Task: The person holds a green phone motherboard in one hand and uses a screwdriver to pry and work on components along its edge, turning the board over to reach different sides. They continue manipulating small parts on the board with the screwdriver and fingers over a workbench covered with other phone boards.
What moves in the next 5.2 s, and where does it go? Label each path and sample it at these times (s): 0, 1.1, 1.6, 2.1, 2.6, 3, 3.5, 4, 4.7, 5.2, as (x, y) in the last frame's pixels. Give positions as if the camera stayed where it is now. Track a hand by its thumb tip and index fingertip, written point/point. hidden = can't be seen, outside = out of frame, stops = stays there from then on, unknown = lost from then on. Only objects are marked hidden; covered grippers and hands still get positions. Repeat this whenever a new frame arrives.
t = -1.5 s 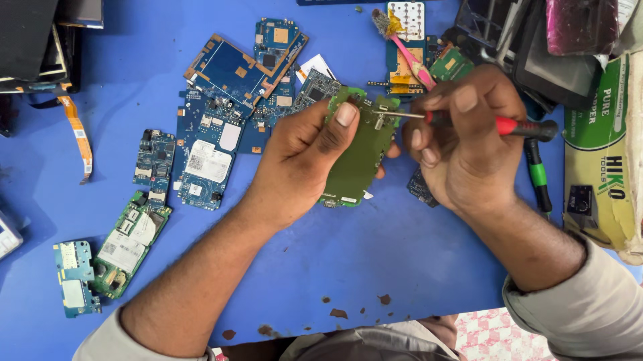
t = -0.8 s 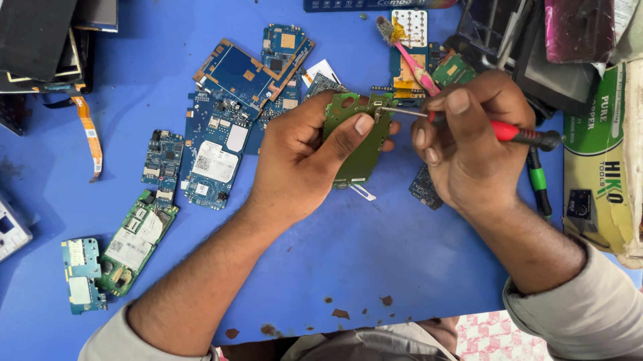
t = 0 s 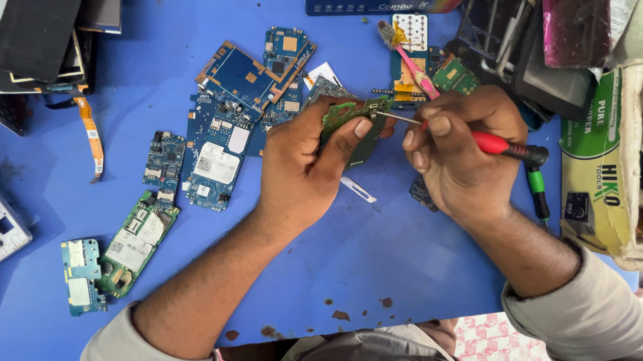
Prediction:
green phone motherboard: (358, 130) (401, 145) (403, 149) (457, 158) (413, 145) (416, 144) (415, 149) (411, 148) (410, 147) (394, 147)
red and black screwdriver: (464, 135) (525, 157) (532, 162) (584, 123) (504, 117) (508, 119) (505, 124) (498, 124) (495, 121) (489, 122)
left hand: (365, 123)/(370, 120) (410, 141)/(406, 132) (416, 146)/(411, 133) (474, 150)/(472, 142) (425, 134)/(425, 126) (423, 136)/(426, 128) (421, 143)/(429, 132) (418, 146)/(420, 139) (415, 146)/(423, 135) (399, 130)/(408, 128)
right hand: (443, 122)/(448, 128) (511, 141)/(499, 144) (517, 142)/(504, 146) (551, 102)/(497, 134) (516, 83)/(474, 109) (509, 85)/(475, 115) (497, 92)/(472, 128) (487, 91)/(469, 129) (482, 89)/(470, 130) (483, 98)/(466, 120)

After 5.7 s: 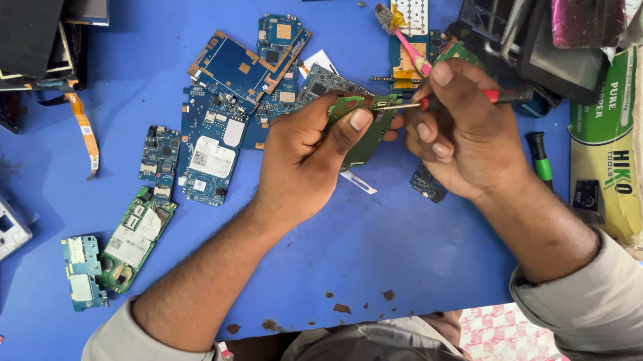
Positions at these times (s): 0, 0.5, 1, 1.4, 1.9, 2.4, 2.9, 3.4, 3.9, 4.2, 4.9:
green phone motherboard: (364, 130) (364, 130) (360, 138) (354, 139) (354, 143) (341, 148) (327, 147) (290, 131) (311, 129) (332, 136) (342, 127)
red and black screwdriver: (457, 100) (465, 102) (464, 107) (457, 105) (457, 108) (451, 119) (434, 125) (392, 89) (390, 117) (405, 123) (413, 113)
left hand: (366, 115)/(385, 111) (368, 114)/(384, 112) (356, 109)/(378, 113) (351, 108)/(372, 115) (346, 107)/(372, 117) (357, 115)/(365, 118) (352, 108)/(351, 113) (301, 82)/(304, 86) (336, 104)/(343, 115) (345, 106)/(357, 113) (338, 95)/(357, 108)
right hand: (447, 69)/(429, 96) (446, 74)/(441, 102) (442, 85)/(438, 106) (436, 94)/(433, 109) (434, 104)/(431, 107) (420, 135)/(416, 116) (401, 144)/(397, 117) (427, 91)/(404, 72) (372, 129)/(380, 104) (369, 140)/(387, 107) (383, 114)/(404, 103)

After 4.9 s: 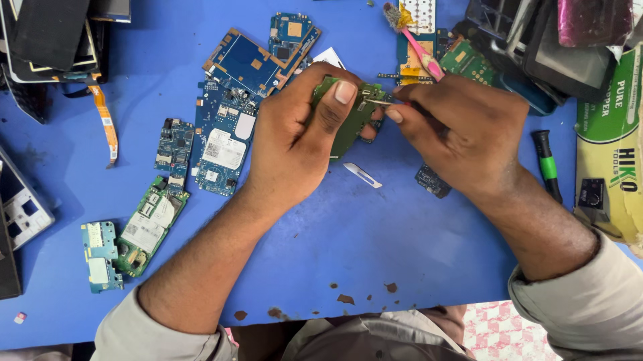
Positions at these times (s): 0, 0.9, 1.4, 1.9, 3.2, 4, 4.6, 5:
green phone motherboard: (350, 118) (355, 121) (360, 128) (356, 132) (354, 130) (352, 116) (361, 122) (356, 124)
red and black screwdriver: (417, 107) (421, 113) (423, 119) (420, 119) (418, 115) (411, 106) (412, 109) (402, 111)
left hand: (346, 87)/(364, 101) (363, 98)/(370, 100) (374, 108)/(377, 113) (365, 105)/(375, 118) (362, 100)/(374, 112) (361, 100)/(366, 96) (372, 110)/(377, 97) (370, 112)/(379, 104)
right hand: (389, 108)/(409, 98) (386, 116)/(405, 96) (384, 125)/(422, 118) (379, 132)/(421, 119) (379, 120)/(419, 112) (381, 117)/(407, 104) (390, 109)/(415, 109) (385, 110)/(411, 116)

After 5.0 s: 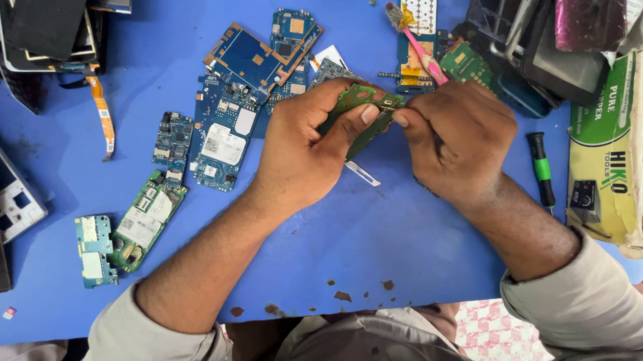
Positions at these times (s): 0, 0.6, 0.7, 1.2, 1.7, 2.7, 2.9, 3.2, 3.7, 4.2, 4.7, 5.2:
green phone motherboard: (362, 121) (356, 127) (355, 128) (357, 132) (359, 134) (351, 136) (353, 145) (357, 154) (362, 160) (359, 135) (342, 125) (390, 125)
red and black screwdriver: (406, 110) (395, 115) (395, 116) (398, 118) (399, 117) (430, 93) (430, 92) (426, 93) (423, 99) (458, 98) (426, 122) (454, 140)
left hand: (376, 110)/(384, 103) (372, 113)/(378, 107) (370, 115)/(377, 109) (373, 118)/(381, 114) (373, 117)/(383, 114) (339, 80)/(372, 73) (343, 88)/(383, 83) (352, 101)/(390, 96) (361, 110)/(391, 111) (356, 88)/(354, 94) (344, 90)/(348, 64) (386, 146)/(387, 72)
right hand: (390, 109)/(415, 115) (384, 117)/(407, 122) (384, 118)/(407, 122) (388, 120)/(410, 124) (390, 117)/(412, 124) (414, 101)/(423, 80) (415, 99)/(421, 80) (414, 96)/(419, 80) (405, 96)/(406, 80) (445, 99)/(454, 73) (398, 109)/(421, 80) (409, 105)/(422, 86)

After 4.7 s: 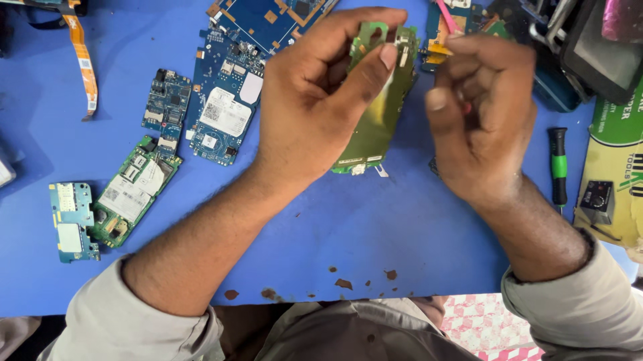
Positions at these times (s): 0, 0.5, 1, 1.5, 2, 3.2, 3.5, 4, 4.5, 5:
green phone motherboard: (376, 102) (431, 106) (435, 116) (431, 84) (424, 73) (427, 74) (429, 65) (386, 66) (378, 70) (384, 67)
red and black screwdriver: (466, 106) (496, 129) (491, 130) (516, 102) (490, 73) (451, 83) (451, 78) (431, 75) (423, 82) (434, 81)
left hand: (384, 61)/(391, 29) (429, 130)/(448, 41) (441, 141)/(451, 39) (430, 117)/outside (422, 104)/outside (425, 97)/outside (423, 83)/outside (373, 40)/(376, 25) (365, 32)/(371, 26) (378, 36)/(374, 40)
right hand: (435, 89)/(468, 58) (450, 86)/(468, 64) (462, 78)/(456, 63) (484, 91)/(521, 44) (470, 83)/(517, 8) (443, 80)/(443, 36) (443, 78)/(451, 34) (434, 81)/(430, 29) (423, 86)/(426, 53) (428, 89)/(436, 56)

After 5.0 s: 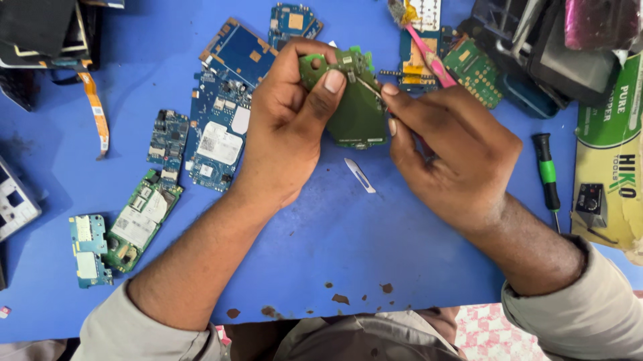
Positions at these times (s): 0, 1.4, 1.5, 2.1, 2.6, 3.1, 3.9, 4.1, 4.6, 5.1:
green phone motherboard: (351, 100) (350, 114) (349, 112) (342, 128) (334, 133) (334, 135) (343, 133) (339, 129) (336, 127) (322, 112)
red and black screwdriver: (396, 109) (411, 140) (417, 132) (408, 108) (404, 112) (403, 119) (408, 117) (414, 105) (412, 116) (403, 120)
left hand: (340, 75)/(339, 77) (343, 82)/(347, 94) (343, 81)/(347, 90) (313, 78)/(363, 89) (265, 71)/(371, 82) (279, 66)/(373, 91) (361, 100)/(370, 90) (354, 91)/(363, 81) (349, 87)/(357, 79) (327, 66)/(337, 56)
right hand: (393, 116)/(392, 89) (383, 136)/(402, 117) (394, 124)/(407, 108) (384, 120)/(399, 90) (382, 121)/(400, 102) (381, 121)/(391, 106) (382, 119)/(394, 91) (392, 107)/(401, 84) (387, 110)/(392, 87) (383, 112)/(385, 95)

